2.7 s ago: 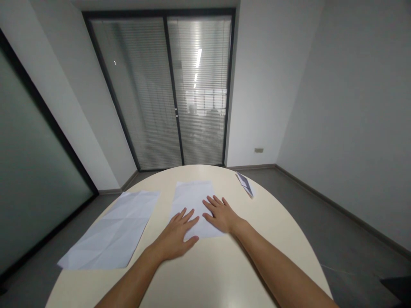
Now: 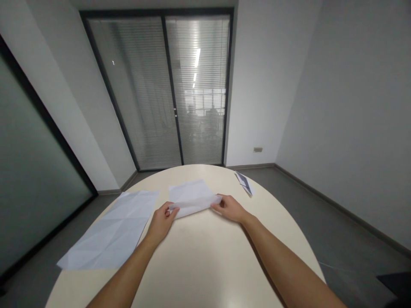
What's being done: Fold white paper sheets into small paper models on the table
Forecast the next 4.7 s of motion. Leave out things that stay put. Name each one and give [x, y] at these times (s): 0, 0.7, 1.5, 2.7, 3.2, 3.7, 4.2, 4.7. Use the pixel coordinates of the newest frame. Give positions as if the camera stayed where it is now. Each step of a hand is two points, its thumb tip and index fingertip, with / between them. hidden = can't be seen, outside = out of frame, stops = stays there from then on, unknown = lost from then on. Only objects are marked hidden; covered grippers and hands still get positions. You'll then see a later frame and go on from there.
white paper sheet: [191, 199] [195, 199] [192, 200] [198, 215] [199, 223] [197, 223] [199, 217] [194, 213]
left hand: [179, 208]/[178, 209] [179, 208]/[177, 207] [175, 207]/[169, 199] [188, 229]/[194, 216] [194, 230]/[198, 215] [194, 229]/[193, 211] [195, 227]/[196, 211] [185, 216]/[180, 206]
right hand: [212, 205]/[212, 205] [214, 196]/[213, 197] [213, 201]/[212, 193] [205, 210]/[206, 198] [202, 220]/[199, 204] [200, 218]/[202, 201] [203, 210]/[210, 195] [200, 230]/[195, 209]

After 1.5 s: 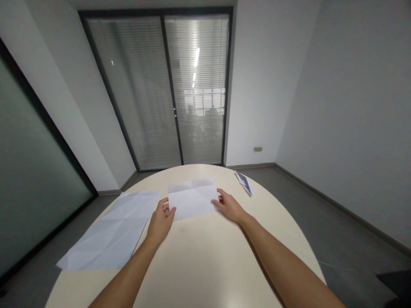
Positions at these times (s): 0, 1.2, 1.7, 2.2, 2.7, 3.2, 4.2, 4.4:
white paper sheet: [192, 200] [197, 215] [199, 223] [197, 222] [199, 217] [194, 212] [193, 209] [193, 209]
left hand: [175, 207]/[169, 199] [188, 229]/[194, 215] [194, 230]/[198, 215] [194, 229]/[193, 211] [195, 227]/[196, 211] [185, 216]/[180, 206] [185, 219]/[181, 207] [186, 219]/[183, 210]
right hand: [213, 201]/[212, 193] [205, 210]/[206, 198] [202, 220]/[199, 204] [200, 218]/[202, 201] [203, 210]/[210, 195] [200, 229]/[194, 209] [198, 226]/[199, 203] [198, 226]/[199, 204]

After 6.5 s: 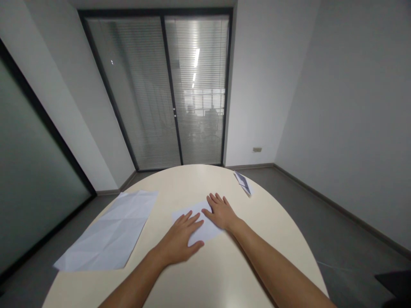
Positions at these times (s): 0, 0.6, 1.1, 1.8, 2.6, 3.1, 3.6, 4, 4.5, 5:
white paper sheet: [202, 222] [198, 209] [196, 208] [196, 209] [195, 207] [193, 206] [192, 207] [192, 207] [193, 207] [195, 210]
left hand: [200, 243]/[204, 221] [188, 221]/[190, 214] [188, 223]/[193, 222] [187, 220]/[190, 217] [187, 220]/[188, 212] [188, 222]/[191, 221] [186, 221]/[191, 214] [188, 221]/[194, 220] [189, 221]/[196, 219] [193, 228]/[204, 225]
right hand: [203, 210]/[207, 197] [198, 229]/[193, 211] [199, 229]/[192, 212] [202, 230]/[194, 213] [207, 226]/[201, 223] [202, 214]/[202, 213] [207, 212]/[201, 198] [207, 210]/[201, 206] [197, 221]/[194, 206] [200, 219]/[203, 201]

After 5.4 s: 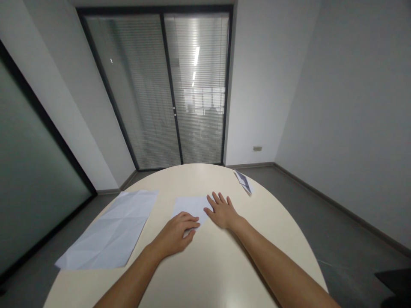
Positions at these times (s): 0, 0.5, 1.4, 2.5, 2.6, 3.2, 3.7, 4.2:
left hand: [193, 230]/[203, 226] [192, 226]/[201, 221] [192, 232]/[202, 221] [194, 234]/[205, 226] [194, 234]/[204, 226] [193, 228]/[197, 227] [192, 224]/[194, 225] [191, 226]/[193, 220]
right hand: [204, 209]/[208, 196] [204, 211]/[202, 197] [201, 215]/[207, 197] [203, 218]/[194, 210] [203, 218]/[194, 209] [202, 220]/[195, 208] [200, 221]/[195, 209] [200, 223]/[196, 221]

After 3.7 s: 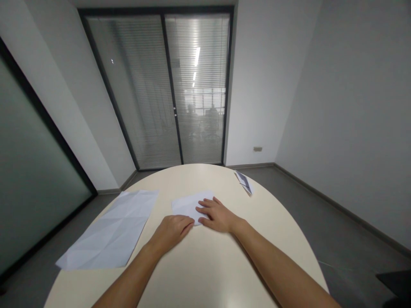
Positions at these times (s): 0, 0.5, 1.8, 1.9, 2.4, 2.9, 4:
left hand: [192, 225]/[194, 225] [192, 226]/[193, 220] [189, 221]/[188, 213] [193, 224]/[190, 212] [194, 226]/[194, 212] [184, 218]/[177, 207] [190, 226]/[187, 210]
right hand: [201, 221]/[195, 210] [200, 223]/[196, 221] [198, 227]/[191, 219] [198, 227]/[192, 216] [198, 226]/[196, 205] [198, 224]/[197, 205] [200, 217]/[205, 217]

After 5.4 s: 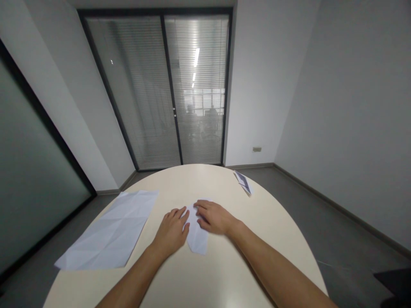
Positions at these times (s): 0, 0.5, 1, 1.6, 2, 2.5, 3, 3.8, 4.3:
white paper sheet: [197, 225] [197, 223] [194, 215] stops
left hand: [188, 223]/[191, 213] [197, 233]/[197, 216] [182, 222]/[191, 215] [191, 227]/[192, 215] [191, 225]/[192, 215] [189, 219]/[191, 215] [186, 218]/[189, 213] [181, 219]/[190, 212] [191, 225]/[193, 219]
right hand: [200, 221]/[196, 215] [198, 219]/[198, 203] [199, 219]/[202, 209] [198, 226]/[197, 209] [198, 225]/[198, 212] [201, 215]/[196, 214] [200, 214]/[199, 215] [208, 207]/[201, 204] [215, 204]/[206, 194]

